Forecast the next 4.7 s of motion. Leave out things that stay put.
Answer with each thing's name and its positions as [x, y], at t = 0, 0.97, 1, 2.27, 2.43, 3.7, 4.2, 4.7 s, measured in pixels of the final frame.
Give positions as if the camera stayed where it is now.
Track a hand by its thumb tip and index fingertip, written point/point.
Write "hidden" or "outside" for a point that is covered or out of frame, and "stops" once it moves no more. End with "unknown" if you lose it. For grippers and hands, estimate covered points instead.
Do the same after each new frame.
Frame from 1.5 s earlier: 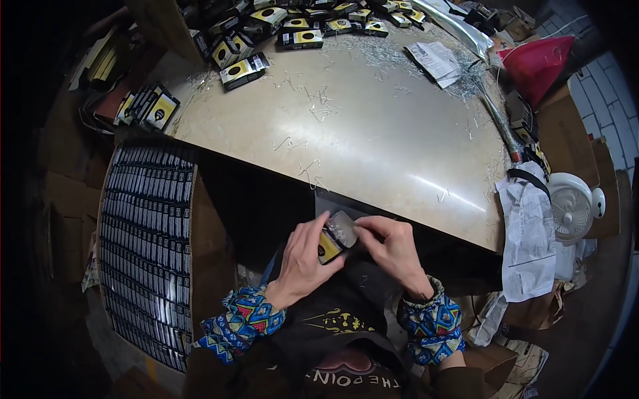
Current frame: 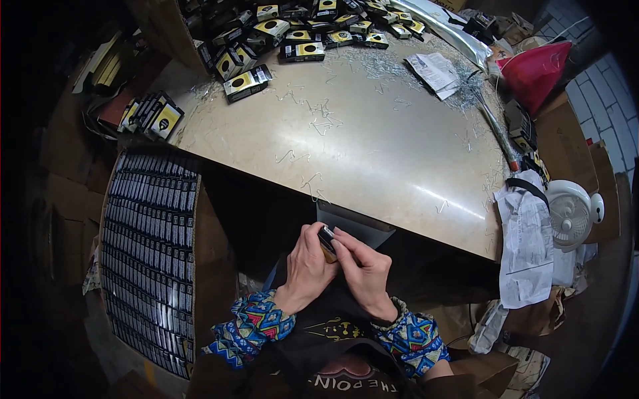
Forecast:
small black and yellow box: [327, 244] [174, 120] stops
small black and yellow box: [246, 83] [246, 83] [246, 83] [277, 253] [306, 280] [323, 281] [322, 266] [323, 244]
left hand: [339, 252]/[323, 223] [223, 118]/[214, 94] [235, 113]/[228, 87] [267, 235]/[275, 227] [307, 264]/[311, 259] [318, 281]/[316, 253] [332, 282]/[320, 243] [338, 258]/[315, 219]
right hand: [337, 244]/[339, 232] [326, 118]/[327, 97] [338, 101]/[341, 82] [388, 147]/[388, 130] [350, 155]/[350, 135] [342, 277]/[340, 265] [341, 255]/[338, 247] [339, 259]/[338, 240]

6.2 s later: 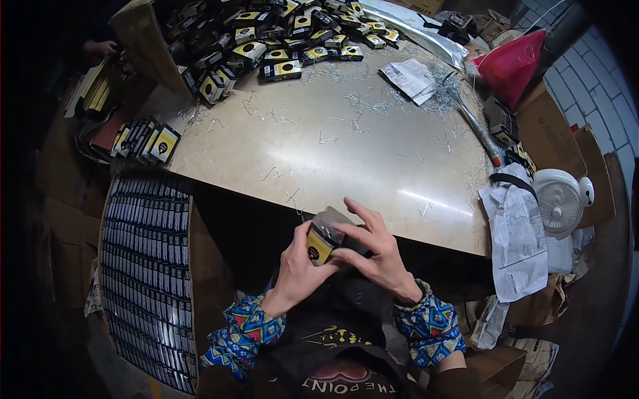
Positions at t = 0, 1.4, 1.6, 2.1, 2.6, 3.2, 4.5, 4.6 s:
small black and yellow box: [323, 240] [321, 243] [328, 247] [323, 243] [321, 242] [343, 174] [186, 132] [186, 132]
small black and yellow box: [282, 71] [282, 71] [282, 71] [282, 71] [282, 71] [282, 71] [321, 102] [322, 100]
left hand: [336, 262]/[315, 223] [335, 255]/[311, 212] [340, 253]/[318, 212] [333, 253]/[315, 218] [327, 253]/[315, 224] [329, 175]/[324, 151] [316, 121]/[310, 96] [310, 126]/[305, 92]
right hand: [339, 246]/[336, 223] [353, 240]/[353, 227] [341, 237]/[349, 216] [334, 245]/[332, 229] [331, 243]/[330, 231] [374, 172]/[373, 160] [368, 158]/[374, 140] [352, 161]/[357, 142]

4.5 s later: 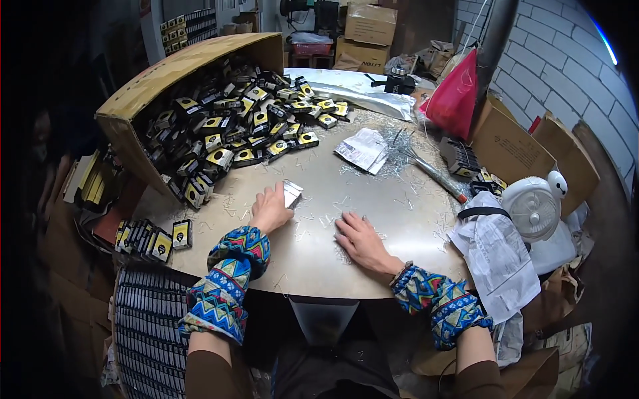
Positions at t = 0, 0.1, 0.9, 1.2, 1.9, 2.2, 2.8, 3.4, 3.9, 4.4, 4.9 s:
small black and yellow box: [290, 195] [290, 193] [316, 358] [321, 359] [297, 355] [306, 344] [304, 331] [229, 247] [196, 238] [170, 229] [170, 229]
small black and yellow box: [247, 157] [247, 157] [247, 157] [247, 157] [247, 157] [247, 157] [247, 157] [247, 157] [247, 157] [247, 157] [262, 153]
left hand: [289, 211]/[280, 189] [286, 217]/[275, 186] [310, 352]/[314, 346] [318, 352]/[319, 341] [312, 362]/[288, 338] [324, 348]/[298, 324] [319, 337]/[297, 316] [251, 248]/[223, 252] [196, 238]/[174, 229] [219, 216]/[213, 199] [256, 180]/[247, 164]
right hand: [340, 235]/[342, 217] [326, 241]/[328, 223] [300, 289]/[301, 267] [331, 319]/[315, 301] [328, 357]/[320, 347] [317, 347]/[312, 334] [316, 329]/[313, 320] [333, 305]/[326, 291] [284, 257]/[278, 237] [302, 170]/[308, 157] [353, 197]/[355, 183]

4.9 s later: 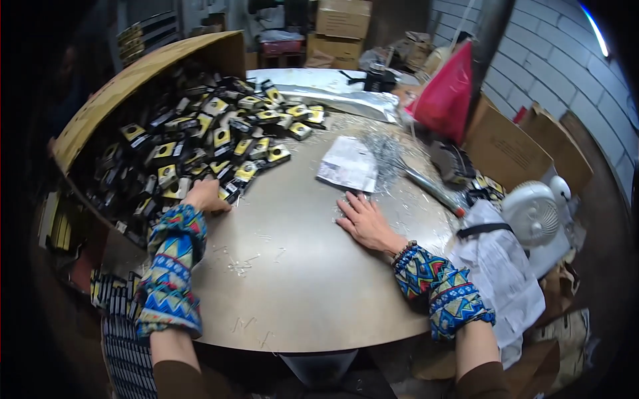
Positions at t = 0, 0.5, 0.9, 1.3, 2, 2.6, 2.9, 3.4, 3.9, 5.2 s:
small black and yellow box: [222, 193] [223, 222] [245, 368] [322, 393] [318, 397] [299, 396] [305, 395] [306, 392] [297, 388] [150, 310]
small black and yellow box: [178, 189] [178, 189] [178, 189] [178, 189] [178, 189] [178, 189] [178, 189] [178, 189] [178, 189] [224, 257]
left hand: [225, 210]/[214, 191] [233, 234]/[218, 226] [229, 355]/[236, 344] [320, 382]/[317, 375] [329, 395]/[308, 379] [318, 395]/[280, 377] [329, 393]/[286, 376] [322, 386]/[295, 373] [315, 383]/[296, 370] [222, 267]/[211, 245]
right hand: [338, 224]/[339, 205] [345, 245]/[345, 226] [304, 274]/[300, 253] [295, 351]/[291, 330] [329, 397]/[316, 389] [326, 393]/[318, 384] [319, 397]/[313, 386] [315, 389]/[309, 380] [316, 389]/[306, 381] [386, 199]/[393, 192]

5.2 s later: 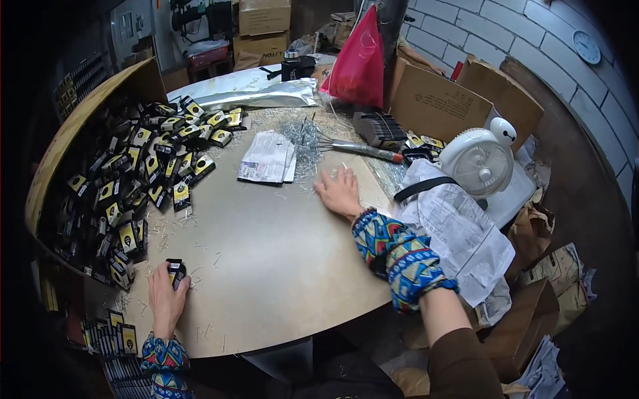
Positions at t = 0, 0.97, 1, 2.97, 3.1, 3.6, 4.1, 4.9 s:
small black and yellow box: [176, 273] [226, 376] [233, 381] [303, 391] [295, 392] [292, 393] [283, 384] [280, 387]
left hand: [179, 283]/[165, 266] [206, 366]/[211, 356] [214, 374]/[219, 366] [318, 389]/[289, 376] [308, 396]/[281, 381] [311, 386]/[278, 381] [300, 381]/[271, 372] [297, 381]/[266, 370]
right hand: [318, 181]/[325, 172] [271, 239]/[270, 224] [270, 236]/[269, 219] [314, 392]/[296, 385] [313, 390]/[300, 382] [296, 387]/[289, 379] [293, 386]/[286, 377] [290, 379]/[283, 377]

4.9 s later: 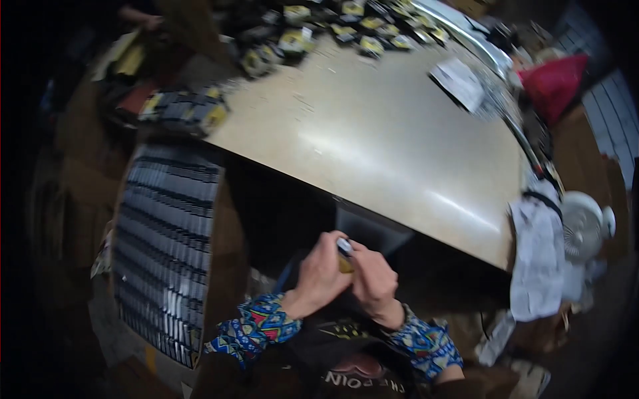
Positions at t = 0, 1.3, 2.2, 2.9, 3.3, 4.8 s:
small black and yellow box: [344, 255] [233, 115] [233, 115] [233, 115] [233, 115] hidden
folded white printed paper: [458, 84] [436, 82] [402, 94] [396, 37] [428, 115] outside
metal hand fork with red-tipped handle: [521, 143] [510, 140] [516, 103] [515, 82] [516, 108] [555, 73]
pile of small silver wire hooks: [490, 103] [482, 105] [456, 98] [446, 98] [444, 132] [458, 15]
left hand: [356, 263]/[342, 232] [441, 103]/[437, 99] [396, 84]/[397, 86] [381, 58]/[386, 51] [455, 103]/[431, 108] outside
right hand: [357, 256]/[356, 249] [516, 153]/[516, 151] [536, 79]/[533, 93] [501, 40]/[504, 62] [496, 82]/[498, 101] [581, 52]/[572, 59]

